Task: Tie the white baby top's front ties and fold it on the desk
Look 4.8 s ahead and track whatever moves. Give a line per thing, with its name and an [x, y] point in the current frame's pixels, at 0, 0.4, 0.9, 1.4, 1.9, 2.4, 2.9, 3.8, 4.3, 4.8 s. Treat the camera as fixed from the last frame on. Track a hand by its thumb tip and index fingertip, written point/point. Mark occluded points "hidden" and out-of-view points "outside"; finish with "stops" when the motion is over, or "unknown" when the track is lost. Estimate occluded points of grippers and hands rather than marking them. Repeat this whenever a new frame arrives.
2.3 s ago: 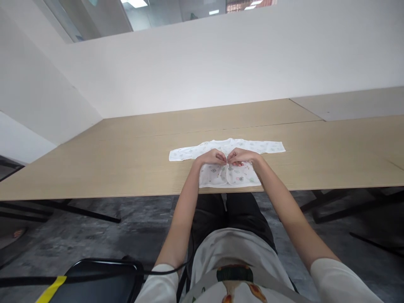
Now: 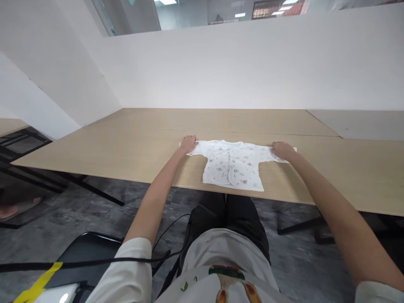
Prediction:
white patterned baby top: [232, 163] [244, 122] [236, 164] [235, 164] [235, 163] [237, 159] [239, 164] stops
left hand: [198, 143]/[196, 142] [189, 117]/[187, 116] [186, 166]/[187, 163] [183, 164]/[180, 158] [183, 165]/[180, 156] [181, 164]/[179, 157] [223, 147]/[224, 136] [218, 175]/[222, 171] [209, 179]/[215, 172] [214, 173]/[218, 173]
right hand: [273, 148]/[272, 149] [300, 115]/[302, 118] [301, 172]/[296, 172] [302, 169]/[302, 169] [266, 151]/[265, 145] [221, 168]/[222, 161] [237, 219]/[232, 216] [263, 237]/[250, 224] [259, 230]/[255, 219] [267, 180]/[260, 178]

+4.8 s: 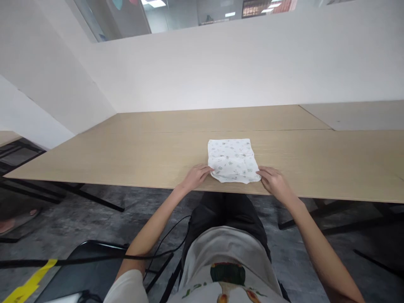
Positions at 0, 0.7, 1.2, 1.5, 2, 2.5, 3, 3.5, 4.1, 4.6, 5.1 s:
white patterned baby top: [232, 161] [229, 153] [228, 156] [228, 153] [229, 155] [228, 149] [232, 127] [229, 164] [233, 160] [229, 160] [229, 161]
left hand: [210, 172]/[215, 171] [206, 142]/[210, 141] [204, 146]/[208, 145] [204, 144]/[207, 144] [208, 149]/[208, 149] [205, 139]/[206, 140] [195, 92]/[195, 93] [200, 146]/[197, 145] [185, 149]/[183, 149] [207, 142]/[209, 143] [225, 147]/[227, 146]
right hand: [263, 175]/[255, 173] [251, 146]/[249, 142] [247, 149]/[246, 146] [248, 147]/[247, 145] [246, 148]/[245, 146] [250, 136]/[251, 137] [279, 90]/[278, 89] [255, 147]/[258, 147] [276, 146]/[280, 146] [259, 141]/[259, 143] [230, 147]/[229, 147]

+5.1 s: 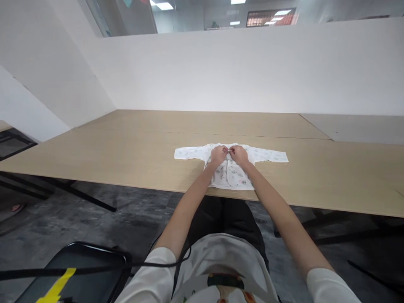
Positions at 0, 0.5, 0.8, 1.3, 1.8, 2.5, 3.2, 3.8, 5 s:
left hand: [226, 151]/[228, 151] [228, 150]/[229, 150] [228, 150]/[229, 150] [228, 151]/[230, 151] [226, 158]/[227, 158] [227, 158]/[228, 159] [231, 156]/[227, 162] [228, 170]/[228, 170] [229, 166]/[231, 166]
right hand: [232, 151]/[230, 151] [232, 150]/[230, 152] [232, 151]/[234, 155] [230, 150]/[230, 153] [233, 155]/[234, 158] [233, 159]/[233, 161] [232, 155]/[234, 152] [232, 170]/[232, 170] [233, 167]/[238, 168]

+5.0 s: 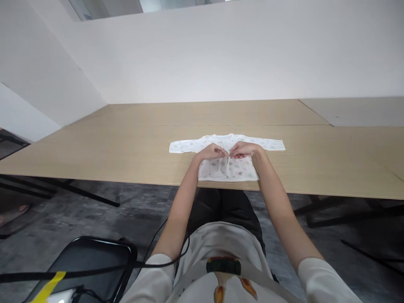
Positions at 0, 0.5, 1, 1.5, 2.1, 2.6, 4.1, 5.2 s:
left hand: [224, 157]/[227, 157] [218, 142]/[222, 142] [224, 142]/[225, 142] [222, 142]/[224, 141] [224, 141]/[224, 141] [221, 142]/[223, 142] [223, 148]/[226, 147] [223, 155]/[221, 158]
right hand: [229, 158]/[234, 159] [224, 141]/[227, 143] [227, 143]/[227, 143] [228, 144]/[226, 143] [226, 143]/[225, 144] [228, 144]/[226, 146] [228, 151]/[228, 151] [222, 160]/[231, 159]

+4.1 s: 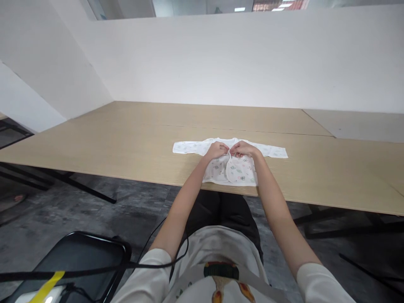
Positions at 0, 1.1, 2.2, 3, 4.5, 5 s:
white patterned baby top: [229, 162] [229, 163] [229, 163] [229, 164] [229, 160] [233, 121]
left hand: [226, 152]/[229, 151] [226, 158]/[223, 161] [228, 164]/[230, 164] [228, 163]/[228, 158] [198, 145]/[195, 143] [191, 109]/[185, 111]
right hand: [231, 155]/[231, 155] [225, 163]/[234, 164] [230, 164]/[234, 164] [229, 165]/[232, 165] [265, 147]/[266, 146] [297, 112]/[300, 111]

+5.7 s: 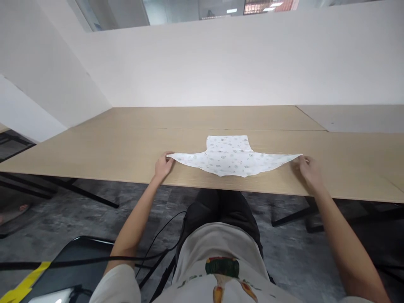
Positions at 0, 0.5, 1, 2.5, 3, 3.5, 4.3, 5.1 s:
left hand: [173, 157]/[173, 152] [177, 159]/[176, 152] [175, 159]/[176, 155] [236, 169]/[235, 161] [215, 170]/[217, 162] [206, 172]/[211, 167] [203, 153]/[212, 149] [204, 146]/[207, 141]
right hand: [301, 157]/[297, 159] [271, 149]/[264, 145] [229, 161]/[222, 160] unknown

